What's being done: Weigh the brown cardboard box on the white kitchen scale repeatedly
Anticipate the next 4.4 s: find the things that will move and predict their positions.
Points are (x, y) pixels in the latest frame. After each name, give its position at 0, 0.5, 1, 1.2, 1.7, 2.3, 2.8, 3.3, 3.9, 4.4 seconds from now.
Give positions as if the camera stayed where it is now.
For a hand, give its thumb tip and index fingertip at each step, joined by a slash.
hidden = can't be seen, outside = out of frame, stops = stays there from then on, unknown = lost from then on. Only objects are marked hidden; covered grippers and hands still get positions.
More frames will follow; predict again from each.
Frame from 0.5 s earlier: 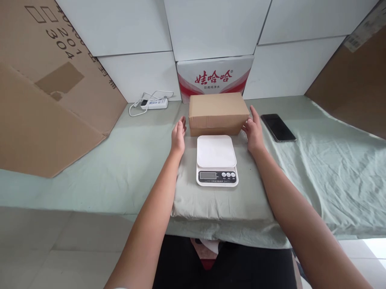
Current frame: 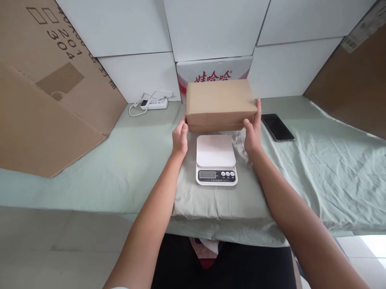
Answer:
small brown cardboard box: (221, 105) (225, 133) (225, 132) (229, 117) (219, 112) stops
left hand: (185, 121)/(191, 113) (180, 154)/(187, 137) (182, 152)/(190, 138) (176, 142)/(185, 126) (187, 119)/(192, 117) (176, 117)/(181, 115) (183, 119)/(188, 117) (186, 120)/(192, 119) stops
right hand: (242, 121)/(254, 97) (251, 156)/(268, 127) (257, 152)/(264, 125) (266, 140)/(278, 108) (240, 121)/(253, 102) (246, 119)/(256, 105) (241, 120)/(244, 107) stops

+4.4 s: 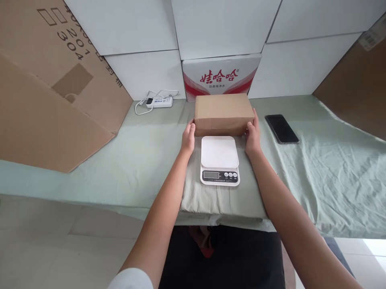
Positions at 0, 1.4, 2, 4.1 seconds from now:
left hand: (193, 120)/(198, 119) (192, 121)/(197, 118) (189, 133)/(192, 122) (185, 119)/(187, 116)
right hand: (246, 123)/(248, 109) (243, 123)/(249, 107) (251, 130)/(261, 104) unknown

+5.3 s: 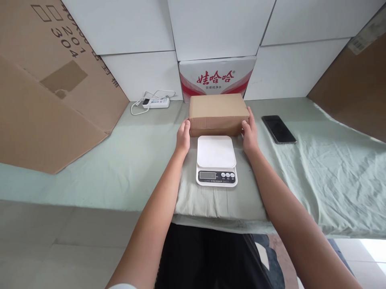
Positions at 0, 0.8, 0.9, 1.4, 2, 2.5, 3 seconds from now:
small brown cardboard box: (218, 115) (219, 109) (220, 111) (225, 130) stops
left hand: (187, 119)/(193, 118) (185, 123)/(190, 117) (184, 126)/(189, 119) (182, 147)/(189, 134) (180, 147)/(186, 135) (182, 146)/(188, 136) (179, 144)/(189, 136)
right hand: (241, 122)/(245, 106) (245, 124)/(253, 101) (246, 125)/(254, 101) (254, 148)/(263, 123) stops

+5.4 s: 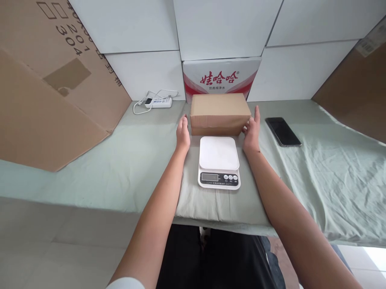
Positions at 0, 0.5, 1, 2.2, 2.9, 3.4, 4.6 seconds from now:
small brown cardboard box: (220, 114) (220, 114) (221, 109) (228, 134) (229, 126) (222, 113) (222, 116)
right hand: (251, 117)/(256, 105) (252, 119)/(251, 107) (244, 120)/(251, 102) (267, 151)/(273, 126) (267, 145)/(273, 117) (246, 119)/(252, 102) (247, 121)/(252, 106)

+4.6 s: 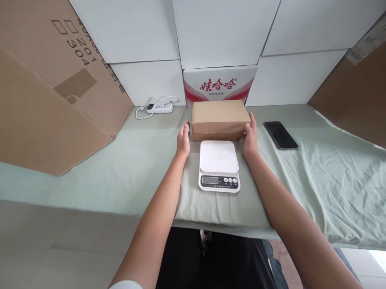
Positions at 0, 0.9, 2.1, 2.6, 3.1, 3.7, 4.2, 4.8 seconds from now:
small brown cardboard box: (221, 120) (221, 120) (224, 137) stops
left hand: (185, 122)/(190, 120) (189, 122)/(196, 122) (177, 146)/(184, 135) stops
right hand: (245, 125)/(249, 111) (242, 125)/(243, 114) (274, 132)/(281, 129) (269, 134)/(286, 134) (296, 132)/(292, 132) (287, 135)/(281, 129) unknown

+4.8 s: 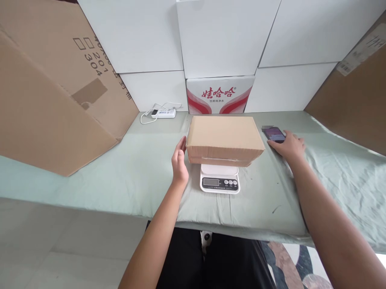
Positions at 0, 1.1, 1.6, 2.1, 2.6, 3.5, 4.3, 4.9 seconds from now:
small brown cardboard box: (224, 140) (224, 113) (221, 125) (220, 125) (226, 139) (229, 114) (219, 125) (220, 125)
left hand: (179, 148)/(185, 136) (188, 120)/(197, 119) (189, 125)/(194, 122) (190, 126)/(198, 126) (189, 151)/(197, 141) (184, 131)/(195, 121) (181, 126)/(188, 124) (191, 127)/(199, 126)

